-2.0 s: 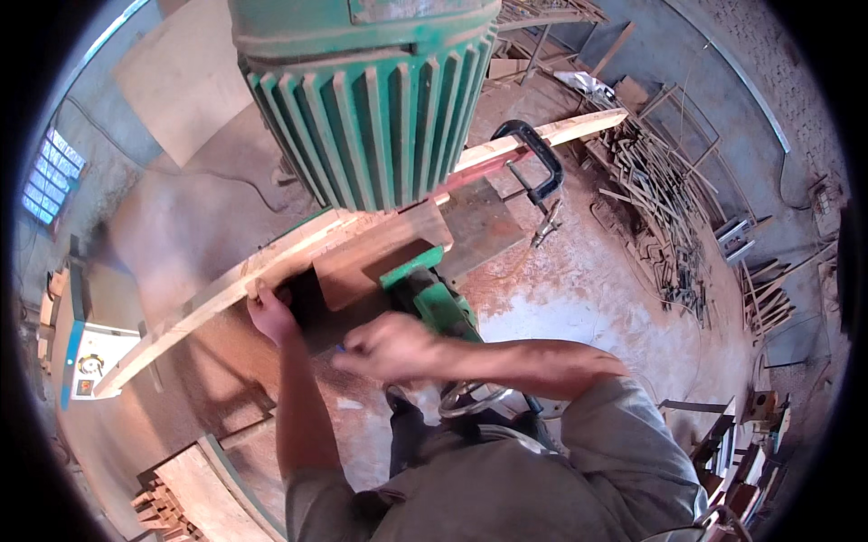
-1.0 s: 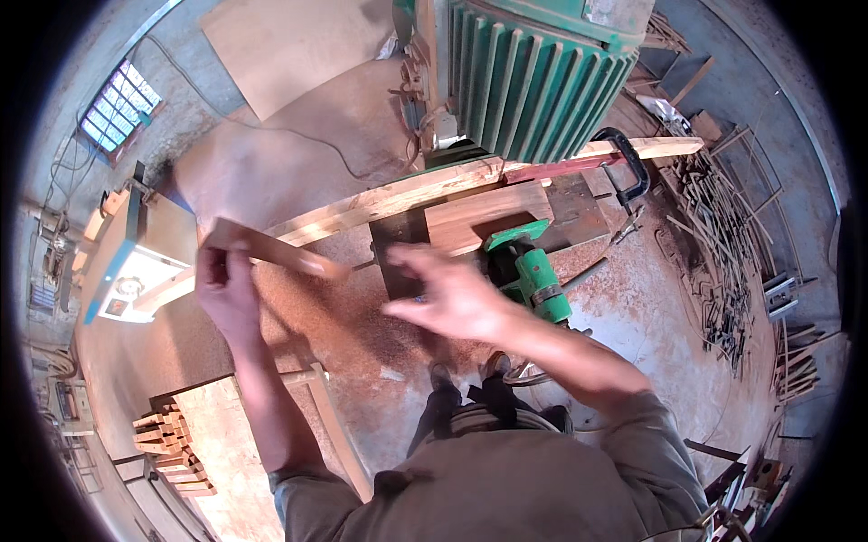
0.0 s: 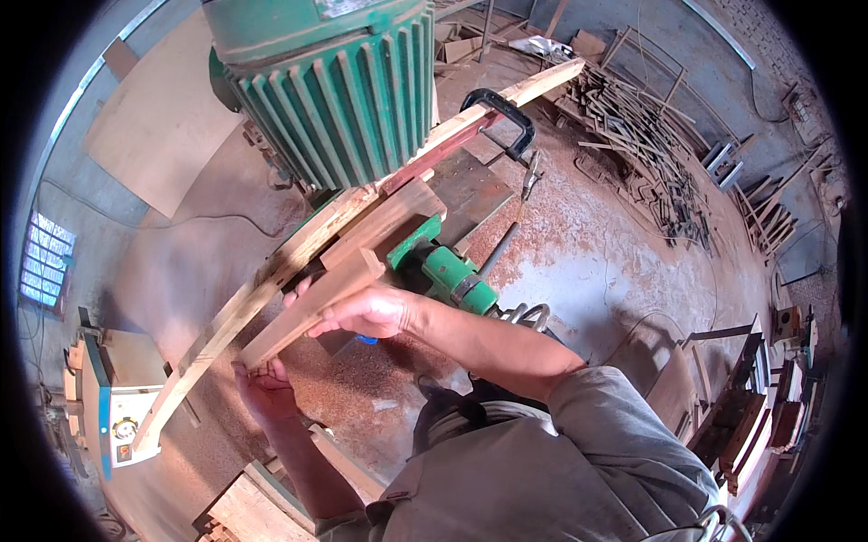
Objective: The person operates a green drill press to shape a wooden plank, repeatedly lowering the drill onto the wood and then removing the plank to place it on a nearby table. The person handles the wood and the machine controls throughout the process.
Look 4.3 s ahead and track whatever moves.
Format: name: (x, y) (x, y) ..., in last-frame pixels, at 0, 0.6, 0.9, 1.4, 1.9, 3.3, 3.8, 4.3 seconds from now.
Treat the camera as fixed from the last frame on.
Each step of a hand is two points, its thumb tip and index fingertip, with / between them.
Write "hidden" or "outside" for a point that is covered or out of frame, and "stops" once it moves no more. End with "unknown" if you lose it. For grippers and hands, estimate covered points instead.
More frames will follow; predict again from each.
short reddish wooden plank: (309, 309) (296, 264) (305, 264) (332, 246) stops
left hand: (237, 365)/(246, 350) (227, 315)/(235, 303) (239, 319)/(244, 308) (268, 294)/(271, 288) stops
right hand: (325, 317)/(302, 294) (423, 330)/(409, 325) (497, 316)/(479, 312) (525, 269)/(516, 265) (405, 306)/(408, 291) unknown

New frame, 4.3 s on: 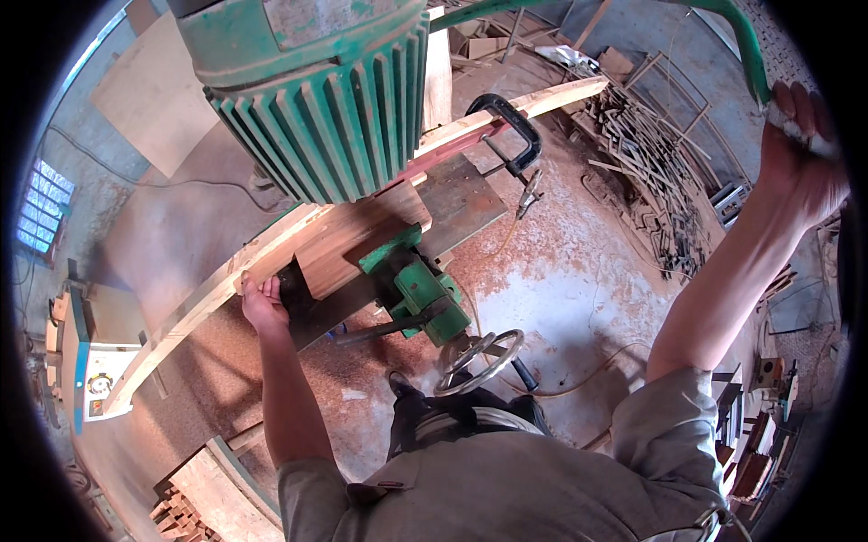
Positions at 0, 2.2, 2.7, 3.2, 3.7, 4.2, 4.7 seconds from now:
short reddish wooden plank: (309, 236) (317, 228) (308, 240) (244, 297) (285, 446) (295, 516) outside
metal vise lever with blue tip: (377, 331) (377, 331) (466, 284) stops
left hand: (245, 274)/(251, 270) (256, 269)/(261, 266) (260, 271)/(264, 268) (201, 341)/(207, 326) (243, 461)/(244, 446) (305, 518)/(303, 515) outside

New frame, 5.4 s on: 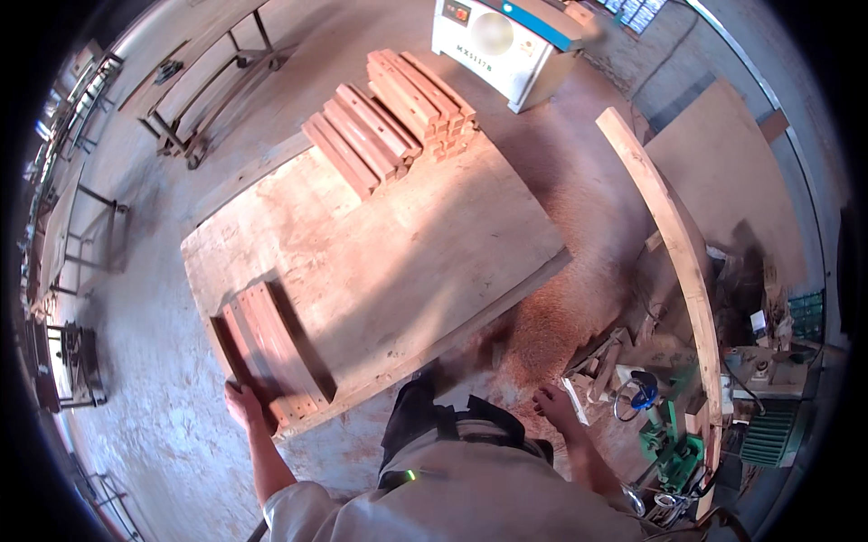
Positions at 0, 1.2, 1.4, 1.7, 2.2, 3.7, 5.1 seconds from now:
short reddish wooden plank: (338, 159) (347, 182) (409, 241) (565, 288) (648, 424) (691, 386) (696, 392)
left hand: (242, 388)/(230, 382) (367, 226)/(376, 228) (432, 301)/(435, 293) (529, 372)/(527, 352) (635, 342)/(639, 342) (695, 348)/(687, 343) (695, 353)/(689, 351)
right hand: (537, 394)/(536, 392) (550, 427)/(544, 428) (521, 377)/(530, 361) (541, 358)/(547, 342) (642, 462)/(639, 450) (672, 503)/(666, 497) unknown

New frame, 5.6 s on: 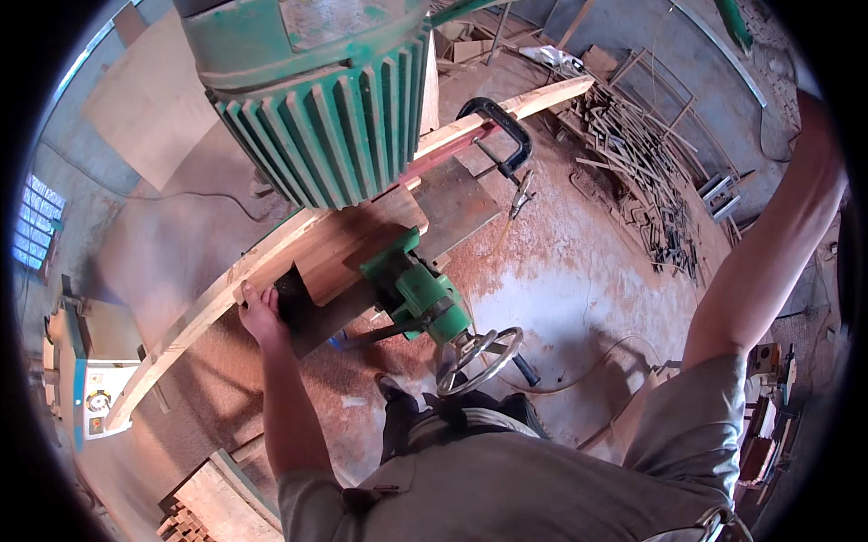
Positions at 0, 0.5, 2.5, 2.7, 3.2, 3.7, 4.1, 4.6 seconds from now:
short reddish wooden plank: (312, 244) (309, 242) (319, 233) (313, 240) (305, 247) (188, 344) (267, 341) (262, 307)
metal vise lever with blue tip: (377, 335) (377, 335) (377, 335) (372, 330) (478, 274) stops
left hand: (247, 284)/(250, 286) (247, 280)/(248, 284) (268, 266)/(273, 261) (265, 274)/(270, 270) (256, 282)/(263, 278) (186, 349)/(167, 341) (222, 390)/(193, 391) (200, 359)/(204, 347)

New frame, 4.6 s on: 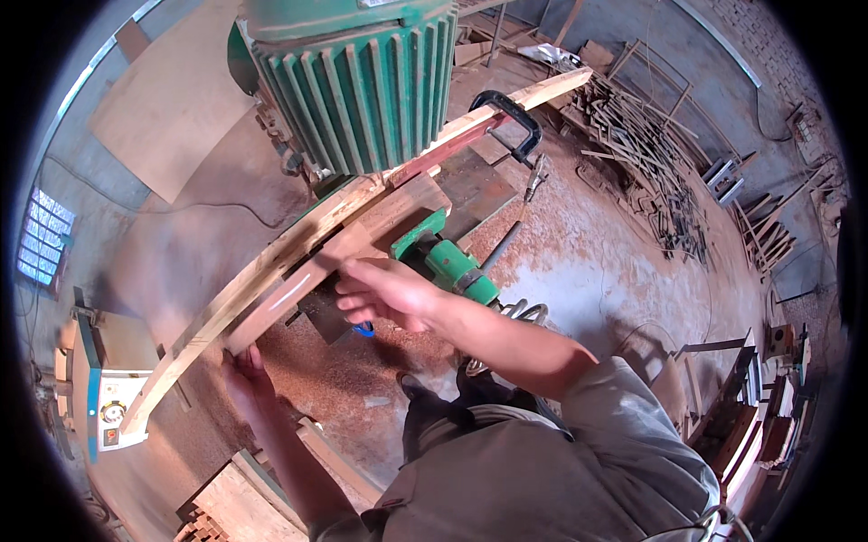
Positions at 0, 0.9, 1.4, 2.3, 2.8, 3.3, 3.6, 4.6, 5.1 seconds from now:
short reddish wooden plank: (292, 291) (328, 239) stops
long green drill press feed lever: hidden hidden hidden hidden hidden (653, 27) (648, 64) (635, 106) hidden
left hand: (225, 352)/(229, 339) (261, 284)/(267, 283) (266, 286)/(272, 283) (266, 286)/(272, 280) (265, 286)/(271, 282) (264, 288)/(269, 285) (264, 287)/(269, 284) (260, 280)/(271, 279) (267, 284)/(272, 283)
right hand: (350, 262)/(342, 273) (550, 232)/(537, 234) (395, 292)/(389, 286) unknown

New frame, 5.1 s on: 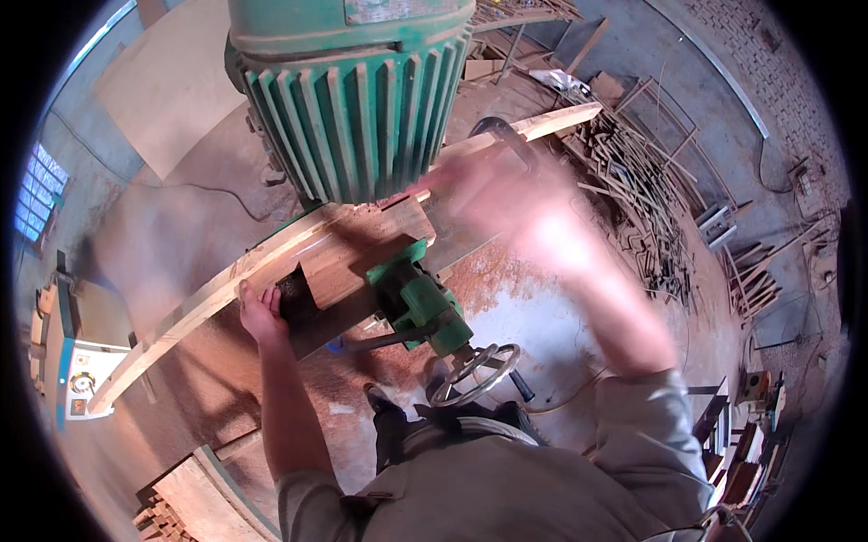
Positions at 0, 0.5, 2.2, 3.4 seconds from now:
short reddish wooden plank: (315, 241) (321, 241) outside outside
left hand: (248, 278)/(254, 276) (251, 277)/(259, 272) outside outside
right hand: (520, 165)/(509, 143) (530, 259)/(527, 260) (346, 464)/(343, 453) (374, 483)/(378, 473)

